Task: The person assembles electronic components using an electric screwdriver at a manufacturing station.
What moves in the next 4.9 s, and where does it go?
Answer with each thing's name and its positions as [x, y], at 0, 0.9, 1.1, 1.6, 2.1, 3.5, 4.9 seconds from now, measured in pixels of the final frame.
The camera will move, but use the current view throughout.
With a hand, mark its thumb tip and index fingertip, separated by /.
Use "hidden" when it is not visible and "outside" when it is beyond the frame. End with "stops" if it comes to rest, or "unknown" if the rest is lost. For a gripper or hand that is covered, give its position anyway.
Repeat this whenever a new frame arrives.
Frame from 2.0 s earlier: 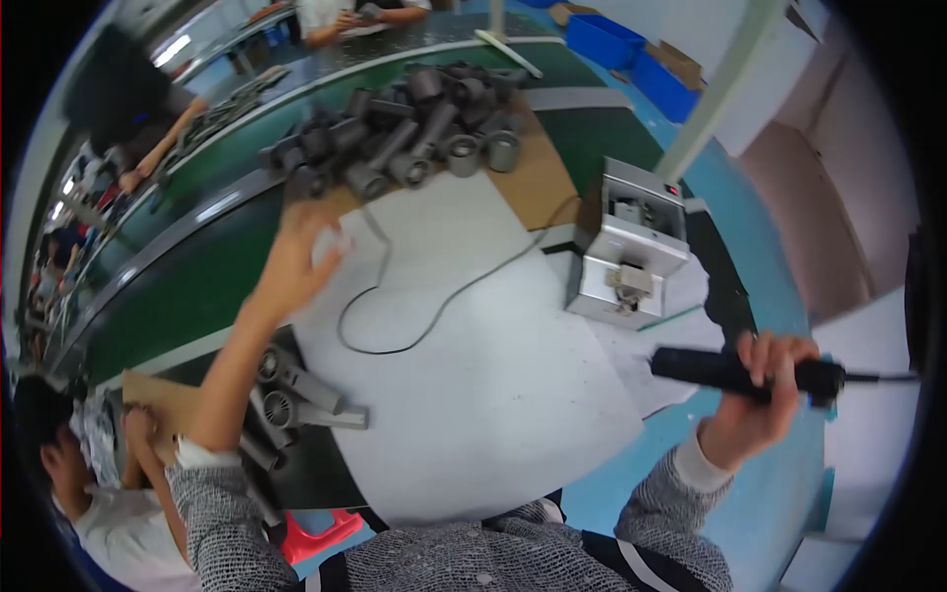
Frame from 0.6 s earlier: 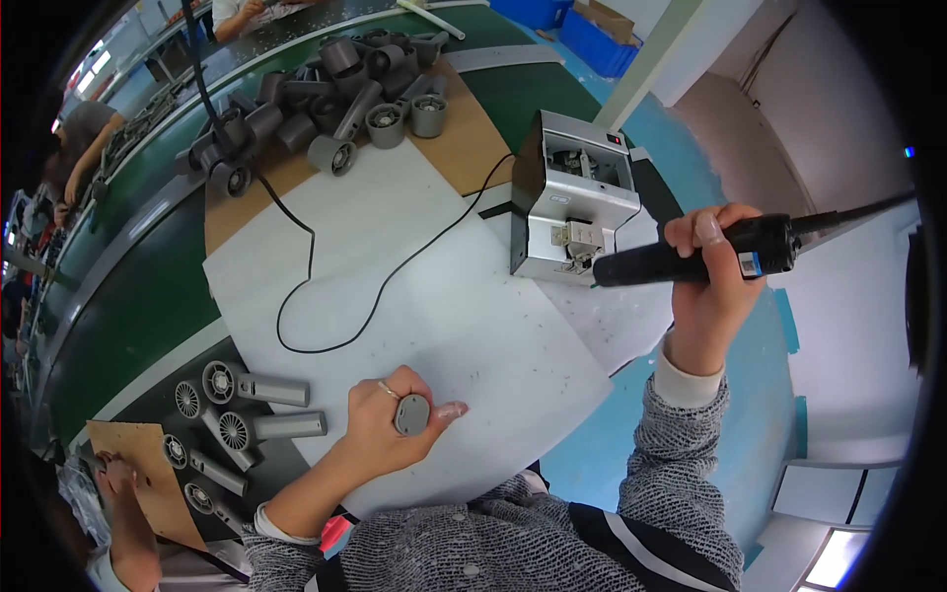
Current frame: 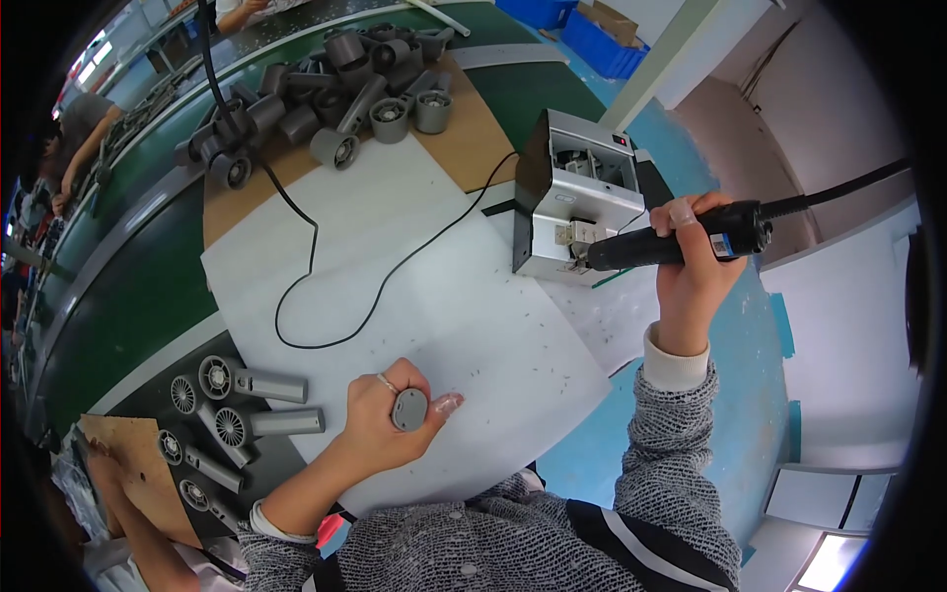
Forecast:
black electric screwdriver: [678, 241] [659, 241] [657, 297] [606, 385] [607, 393] [677, 238] [627, 409]
left hand: [455, 398]/[419, 404] [453, 409]/[423, 408] [465, 408]/[429, 403] [471, 418]/[438, 409] [470, 418]/[444, 408] [435, 399]/[418, 385] [455, 414]/[450, 399]
right hand: [680, 211]/[699, 209] [658, 204]/[673, 197] [698, 251]/[701, 235] [689, 352]/[697, 322] [684, 366]/[696, 333] [684, 211]/[698, 205] [719, 395]/[729, 370]

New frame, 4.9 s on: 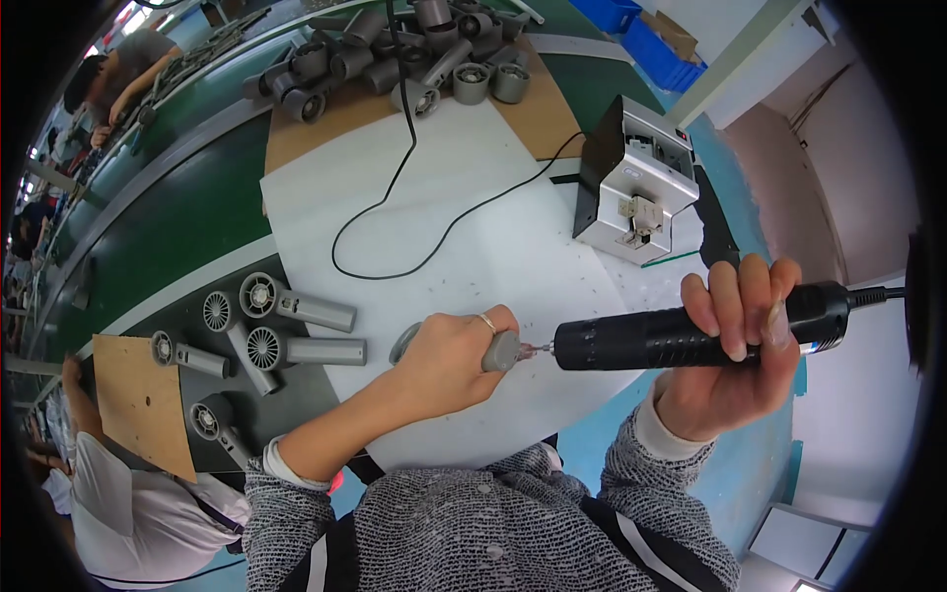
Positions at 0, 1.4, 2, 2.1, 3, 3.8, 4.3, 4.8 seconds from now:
black electric screwdriver: [698, 332] [679, 326] [759, 297] [774, 282] [733, 218] [717, 310] [701, 324] [767, 261]
gray handheld fan: [453, 349] [449, 350] [339, 313] stops
gray handheld fan: [429, 83] [429, 83] [429, 83] [429, 83] [308, 135] [464, 343] [467, 349] [515, 331]
left hand: [509, 358]/[508, 340] [512, 357]/[506, 341] [416, 375]/[410, 331] [389, 341]/[381, 297] [312, 87]/[301, 100] [546, 354]/[508, 343] [533, 359]/[514, 346] [535, 347]/[529, 307]
right hand: [776, 317]/[781, 304] [733, 312]/[744, 289] [809, 292]/[812, 281] [815, 277]/[819, 265] [725, 194]/[744, 191] [782, 292]/[784, 273] [744, 313]/[753, 291] [791, 245]/[800, 236]

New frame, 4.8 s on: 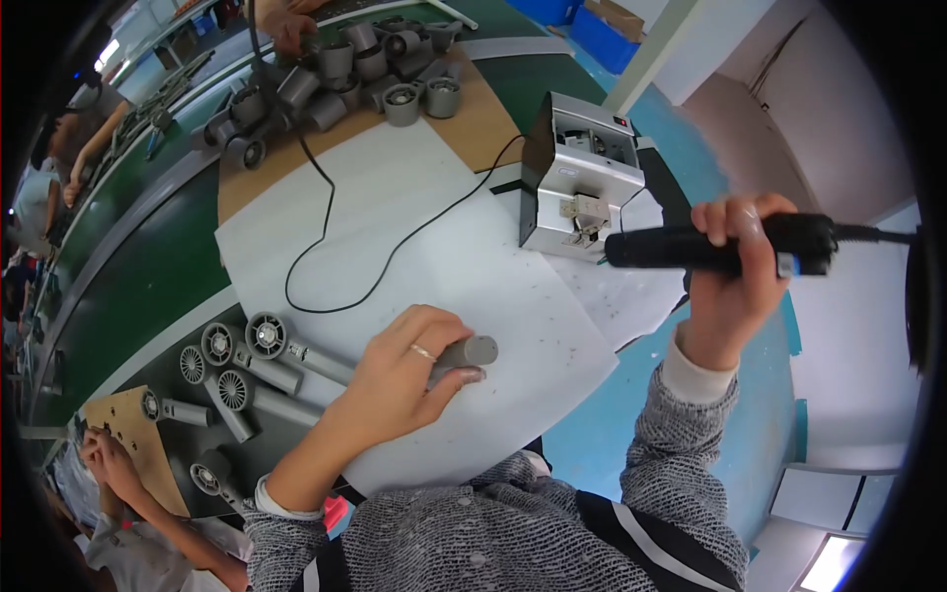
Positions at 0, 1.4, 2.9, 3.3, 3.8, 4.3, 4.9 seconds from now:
black electric screwdriver: [719, 247] [658, 259] [621, 369] [706, 303] [686, 207] [667, 186] [662, 318]
gray handheld fan: [456, 357] [412, 371] [410, 374] [319, 328] [308, 326] stops
gray handheld fan: hidden hidden hidden hidden [277, 102] [209, 147] [417, 373]
left hand: [481, 369]/[465, 332] [485, 373]/[471, 351] [488, 380]/[466, 363] [383, 396]/[371, 349] [306, 97]/[263, 96] [197, 113]/[194, 119] [491, 377]/[460, 370]
right hand: [745, 225]/[756, 213] [697, 215]/[702, 199] [664, 364]/[691, 326] [767, 289]/[767, 276] [695, 190]/[709, 181] [642, 157]/[664, 154] [734, 289]/[737, 266]

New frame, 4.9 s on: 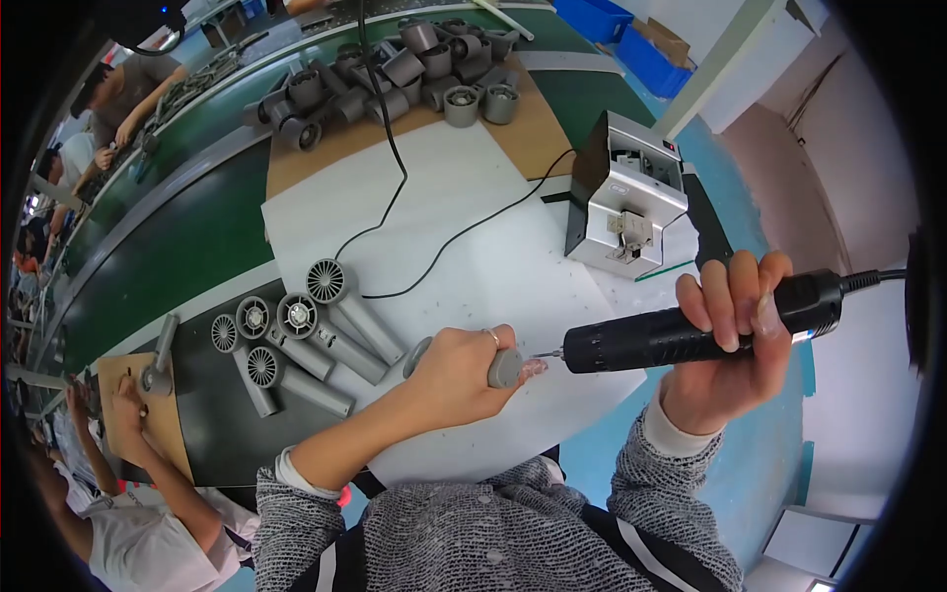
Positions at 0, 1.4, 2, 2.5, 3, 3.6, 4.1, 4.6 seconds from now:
black electric screwdriver: [701, 327] [719, 228] [714, 227] [699, 243] [698, 401] [705, 404] [671, 412] [654, 424]
gray handheld fan: [459, 364] [501, 324] [499, 321] [453, 309] [327, 181] [375, 415] [398, 407] [392, 407]
left hand: [529, 376]/[500, 366] [509, 356]/[499, 338] [506, 354]/[494, 341] [490, 320]/[476, 263] [372, 121]/[358, 118] [478, 387]/[484, 369] [484, 392]/[495, 375] [486, 399]/[490, 373]
right hand: [764, 305]/[768, 286] [720, 203]/[735, 198] [716, 200]/[730, 198] [701, 212]/[716, 205] [722, 376]/[737, 361] [790, 407]/[791, 391] [751, 421]/[765, 392] [720, 437]/[734, 407]

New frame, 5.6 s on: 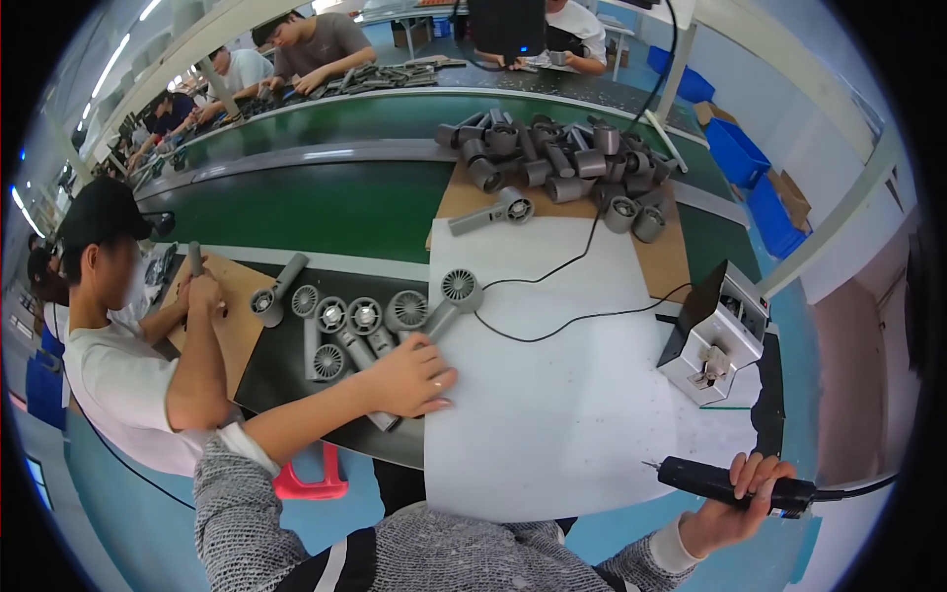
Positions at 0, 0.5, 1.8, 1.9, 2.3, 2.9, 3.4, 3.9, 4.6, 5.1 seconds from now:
black electric screwdriver: [735, 487] [740, 472] [787, 384] [785, 380] [777, 378] [739, 375] [697, 400] [678, 402] [786, 376] [774, 368]
gray handheld fan: [379, 339] [329, 337] stops
gray handheld fan: [410, 333] [356, 333] stops
gray handheld fan: [444, 315] [386, 291] stops
gray handheld fan: [493, 213] [493, 213] [497, 290] [520, 325] [531, 357] [515, 367] [513, 383] [513, 385] [548, 374] [552, 371]
left hand: [447, 406]/[446, 380] [456, 367]/[443, 336] [482, 249]/[469, 246] [508, 308]/[493, 305] [535, 361]/[525, 358] [558, 388]/[550, 381] [555, 405]/[563, 392] [553, 410]/[565, 396] [557, 401]/[547, 380] [547, 391]/[543, 379]
right hand: [771, 481]/[770, 480] [771, 468]/[771, 465] [804, 373]/[812, 370] [799, 365]/[807, 365] [787, 361]/[796, 359] [772, 354]/[778, 343] [769, 391]/[772, 385] [732, 398]/[740, 391] [804, 357]/[812, 357] [783, 344]/[792, 347]

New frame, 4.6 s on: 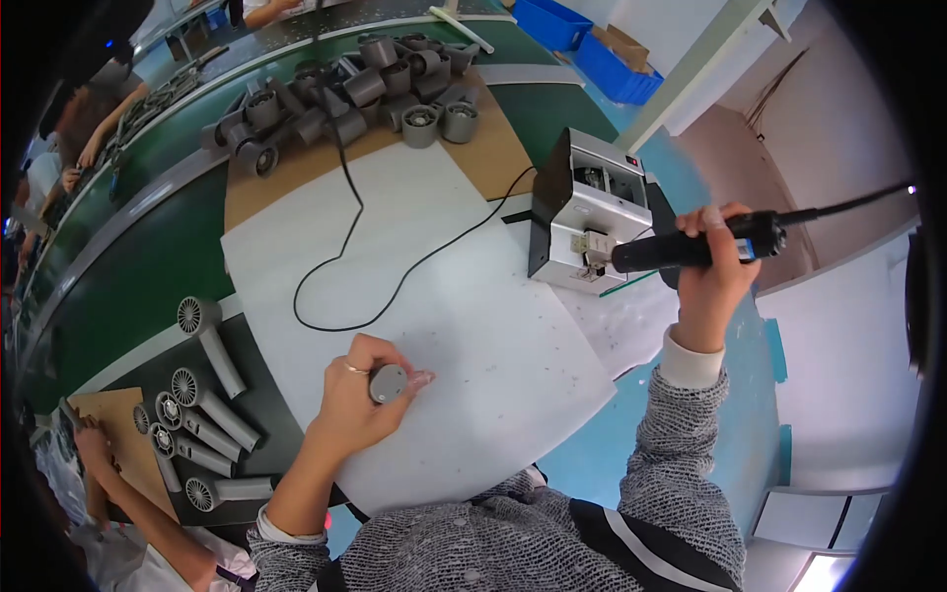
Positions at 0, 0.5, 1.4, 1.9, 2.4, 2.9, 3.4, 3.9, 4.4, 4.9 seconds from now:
black electric screwdriver: [698, 246] [678, 239] [604, 337] [560, 337] [559, 343] [620, 355] [662, 362] [667, 337] [688, 345] [698, 251]
gray handheld fan: [385, 383] [384, 382] [361, 392] [363, 393] [363, 388] [364, 384] [199, 313] [182, 362] stops
gray handheld fan: [252, 151] [252, 151] [252, 151] [252, 151] [252, 151] [252, 151] [252, 151] [252, 151] [256, 153] [238, 242]
left hand: [426, 381]/[400, 369] [410, 375]/[396, 368] [440, 383]/[430, 361] [439, 380]/[430, 364] [432, 378]/[430, 363] [441, 343]/[416, 270] [278, 315]/[250, 285] [246, 304]/[226, 284] [315, 152]/[283, 152] [242, 183]/[230, 200]
right hand: [716, 218]/[725, 216] [680, 209]/[693, 208] [697, 302]/[703, 278] [628, 297]/[641, 268] [615, 313]/[633, 281] [697, 338]/[706, 300] [718, 328]/[720, 320] [701, 317]/[704, 302] [753, 317]/[752, 320] [727, 236]/[735, 224]

